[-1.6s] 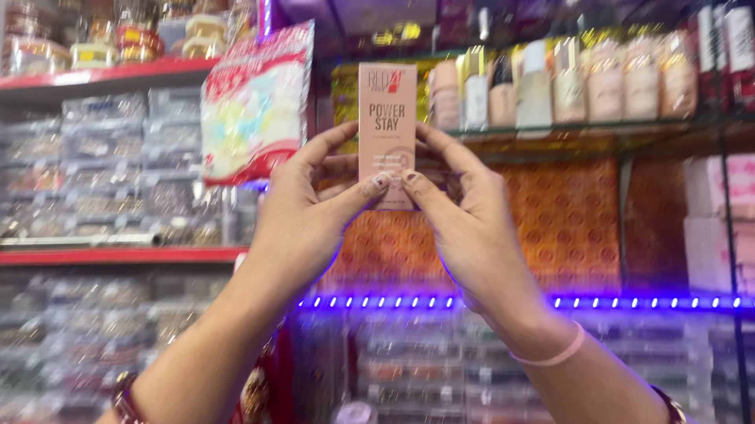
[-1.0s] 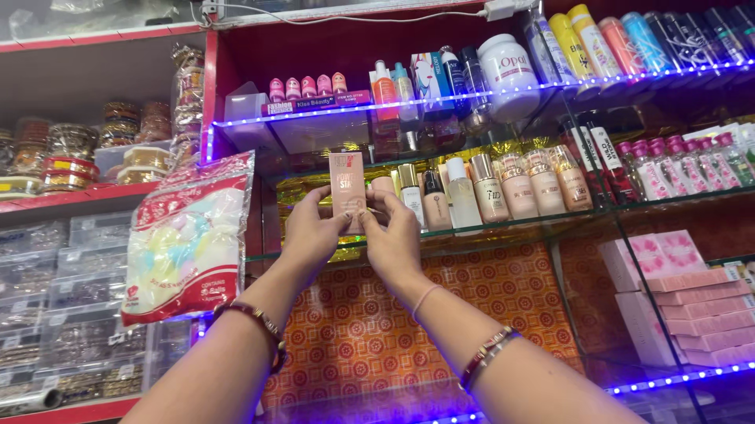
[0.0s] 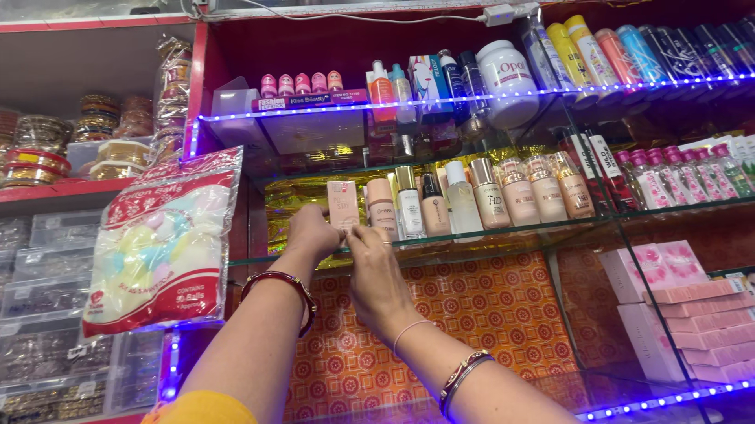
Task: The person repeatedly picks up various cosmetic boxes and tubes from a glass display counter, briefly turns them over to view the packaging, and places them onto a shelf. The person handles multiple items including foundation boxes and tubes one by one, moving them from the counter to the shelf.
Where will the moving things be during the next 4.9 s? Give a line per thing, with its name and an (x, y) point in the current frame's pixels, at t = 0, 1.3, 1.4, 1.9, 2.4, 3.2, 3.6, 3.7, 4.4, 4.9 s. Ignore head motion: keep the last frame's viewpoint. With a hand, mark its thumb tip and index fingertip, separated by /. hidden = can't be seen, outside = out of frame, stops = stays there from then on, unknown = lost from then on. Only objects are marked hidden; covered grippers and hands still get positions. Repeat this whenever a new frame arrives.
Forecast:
left hand: (347, 233)/(334, 214) (347, 235)/(338, 215) (350, 235)/(342, 219) (350, 235)/(345, 226) (347, 238)/(334, 232) (327, 214)/(326, 200) (119, 380)/(119, 374) outside unknown
right hand: (367, 262)/(350, 232) (360, 255)/(349, 241) (362, 259)/(353, 243) (361, 260)/(353, 243) (360, 265)/(353, 246) (338, 235)/(333, 215) (137, 419)/(132, 401) outside unknown

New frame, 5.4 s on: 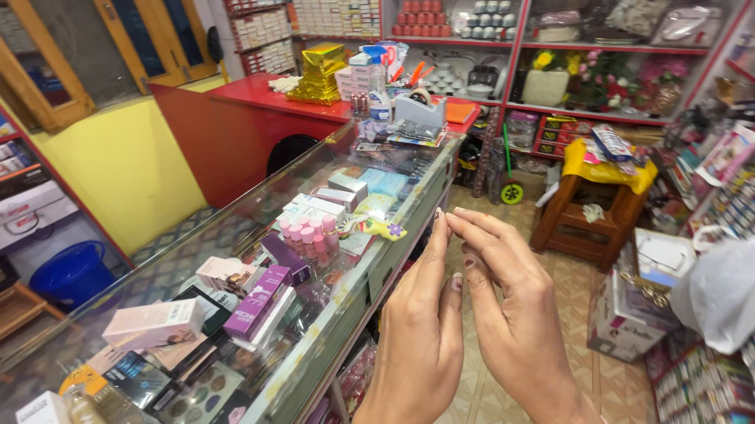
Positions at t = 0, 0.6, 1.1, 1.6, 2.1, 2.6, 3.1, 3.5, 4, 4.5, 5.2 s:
slim pale High Coverage foundation box: (228, 274) (228, 274) (228, 274) (222, 271) (221, 272) (203, 236) (131, 260) outside hidden hidden hidden
left hand: (450, 285)/(435, 215) (369, 207)/(348, 162) (249, 240)/(226, 208) (239, 285)/(201, 270) (235, 292)/(194, 274) (228, 246)/(188, 237) (193, 263)/(116, 261) outside unknown
right hand: (471, 264)/(453, 222) (376, 192)/(362, 166) (258, 224)/(237, 202) (245, 271)/(237, 255) (242, 268)/(237, 257) (233, 223)/(220, 218) (187, 248)/(150, 246) outside unknown

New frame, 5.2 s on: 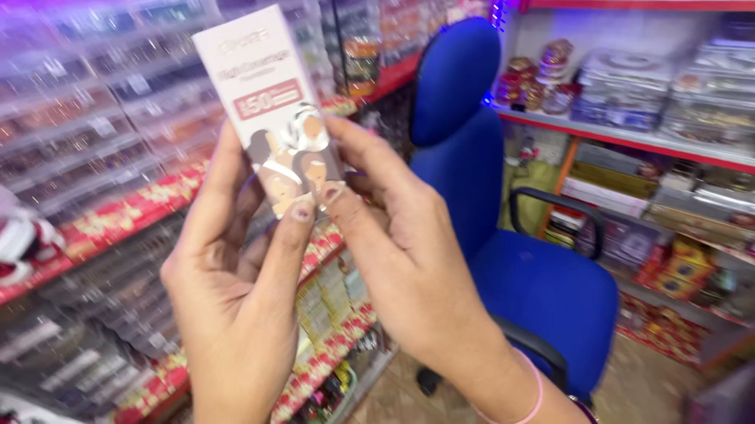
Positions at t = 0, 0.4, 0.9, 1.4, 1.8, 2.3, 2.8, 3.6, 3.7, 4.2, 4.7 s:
slim pale High Coverage foundation box: (271, 113) (149, 0) outside hidden hidden hidden hidden hidden hidden hidden hidden
left hand: (308, 206)/(237, 118) (197, 101)/(104, 13) outside unknown
right hand: (326, 190)/(319, 120) (214, 66)/outside outside outside unknown

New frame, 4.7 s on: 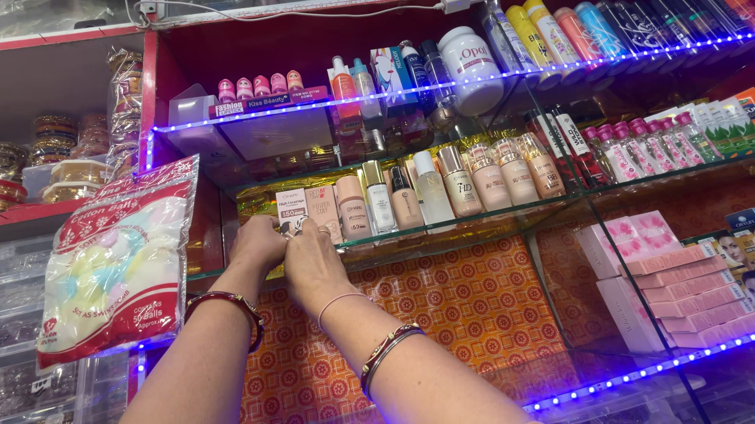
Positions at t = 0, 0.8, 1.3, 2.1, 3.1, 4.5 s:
left hand: (297, 236)/(285, 223) (291, 233)/(276, 229) (271, 222)/(272, 193) unknown
right hand: (306, 270)/(300, 254) (307, 268)/(298, 248) (282, 235)/(284, 205) unknown

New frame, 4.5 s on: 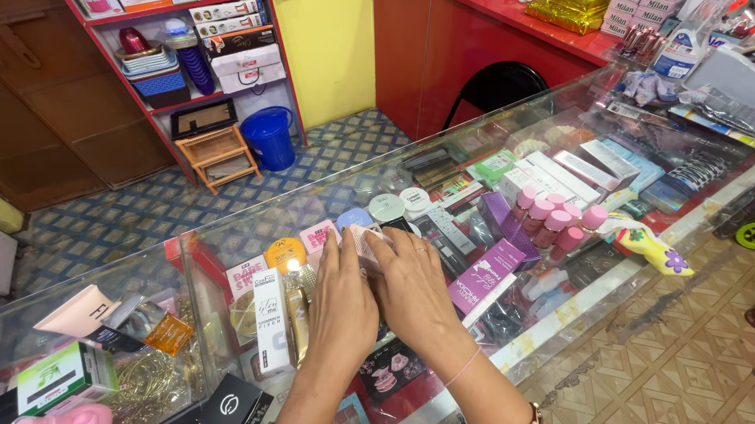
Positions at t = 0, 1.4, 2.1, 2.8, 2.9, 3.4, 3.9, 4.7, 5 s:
pink MARS High Coverage foundation box: (367, 244) (422, 258) outside hidden hidden hidden hidden hidden hidden
left hand: (361, 277)/(341, 230) (419, 283)/(386, 211) outside unknown
right hand: (379, 275)/(373, 233) (440, 298)/(429, 232) outside unknown

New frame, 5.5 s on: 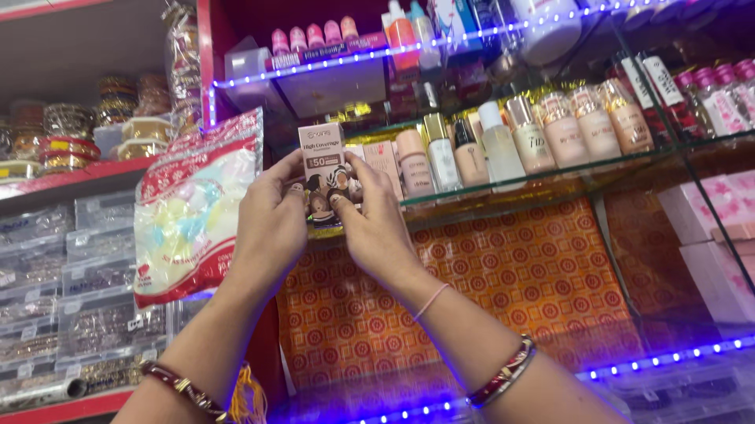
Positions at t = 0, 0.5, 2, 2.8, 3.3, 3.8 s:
pink MARS High Coverage foundation box: (327, 173) (304, 163) (317, 172) stops
left hand: (295, 189)/(311, 152) (295, 176)/(296, 149) (318, 194)/(304, 189) (315, 195)/(309, 187) stops
right hand: (335, 196)/(347, 151) (314, 180)/(320, 151) (340, 215)/(321, 201) (334, 219)/(322, 200) (341, 213)/(339, 201) (341, 225)/(341, 208)

